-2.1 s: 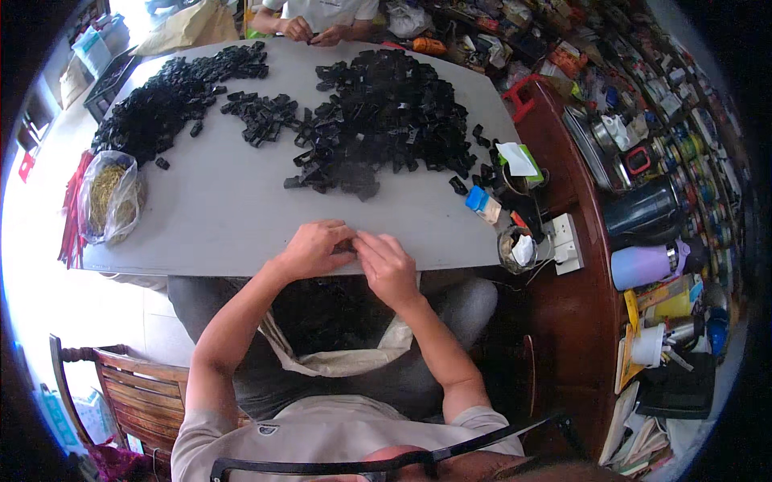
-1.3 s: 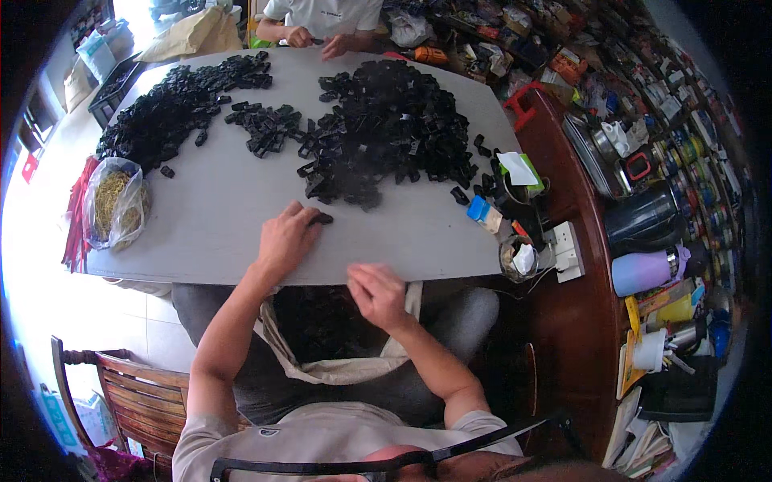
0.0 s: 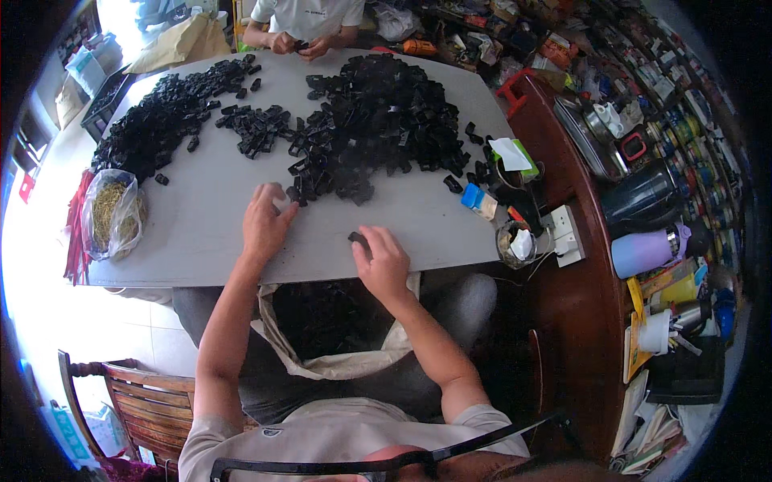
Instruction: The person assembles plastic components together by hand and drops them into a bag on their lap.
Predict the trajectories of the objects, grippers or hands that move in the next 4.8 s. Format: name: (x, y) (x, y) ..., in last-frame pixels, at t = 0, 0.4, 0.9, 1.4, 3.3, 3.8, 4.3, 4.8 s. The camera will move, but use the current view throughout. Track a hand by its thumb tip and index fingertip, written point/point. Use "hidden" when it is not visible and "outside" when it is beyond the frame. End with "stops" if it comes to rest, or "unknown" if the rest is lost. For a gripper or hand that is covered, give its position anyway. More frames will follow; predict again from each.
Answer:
black plastic shell: (358, 240) (357, 240) (359, 242) (361, 241) (328, 255) (327, 256) (324, 255) hidden
black plastic insert: (299, 201) (297, 206) (344, 253) (355, 260) (321, 256) (319, 257) (315, 255) hidden
black plastic shell: (294, 193) (298, 195) (345, 235) (375, 229) (385, 223) stops
left hand: (296, 208)/(284, 195) (297, 215)/(296, 196) (332, 257)/(336, 240) (343, 270)/(344, 255) (329, 267)/(329, 249) (330, 268)/(331, 249) (328, 269)/(329, 249) (336, 263)/(332, 252)
right hand: (356, 243)/(362, 227) (356, 246)/(358, 231) (357, 250)/(364, 229) (382, 231)/(382, 224) (341, 267)/(333, 253) (337, 274)/(336, 253) (335, 272)/(333, 253) (343, 276)/(341, 259)

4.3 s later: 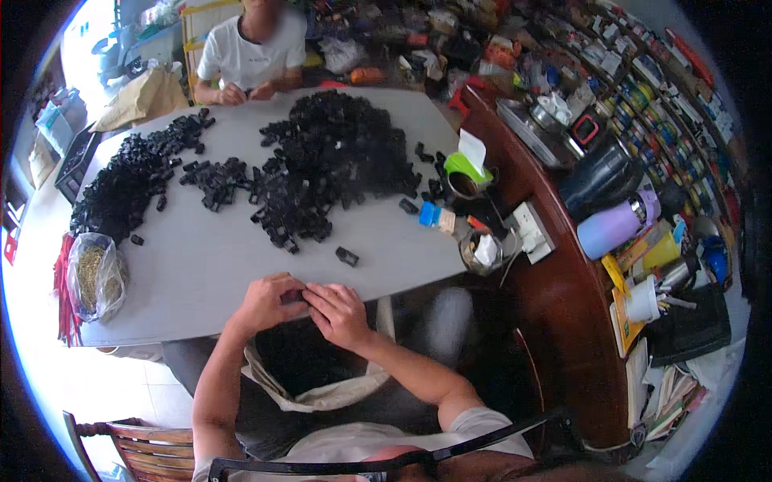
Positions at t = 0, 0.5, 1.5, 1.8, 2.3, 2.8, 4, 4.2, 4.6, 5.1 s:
right hand: (311, 310)/(306, 292) (319, 313)/(314, 297) (321, 324)/(313, 310) stops

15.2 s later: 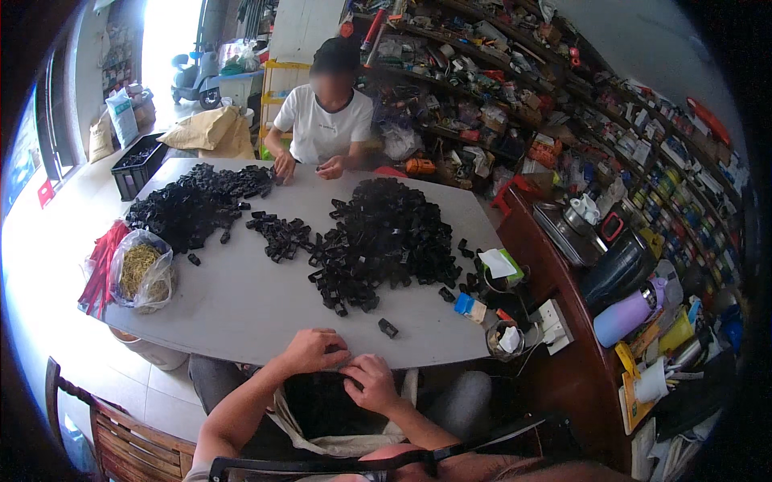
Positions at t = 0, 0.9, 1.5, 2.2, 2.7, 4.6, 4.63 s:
right hand: (346, 381)/(344, 371) (346, 381)/(344, 371) (346, 381)/(343, 370) (346, 381)/(344, 370) (346, 381)/(343, 371) (326, 419)/(334, 392) (326, 418)/(333, 391)

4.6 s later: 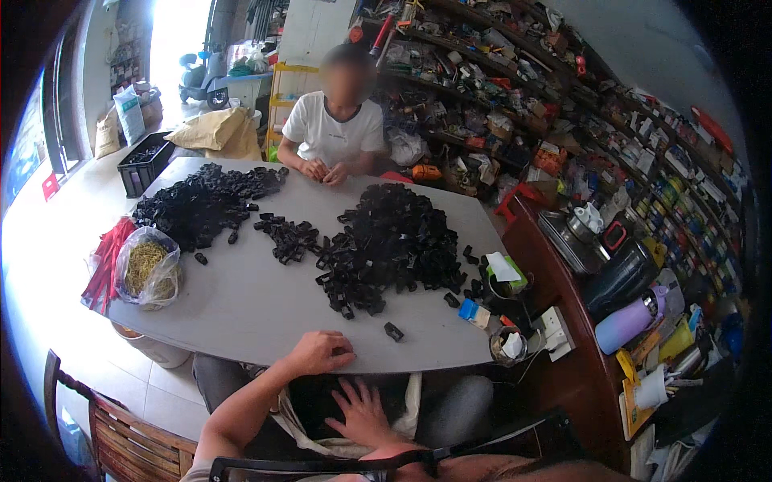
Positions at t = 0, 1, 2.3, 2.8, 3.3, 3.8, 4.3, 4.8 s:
right hand: (328, 420)/(336, 393) (327, 418)/(334, 389) (335, 400)/(358, 370) (334, 404)/(351, 372) stops

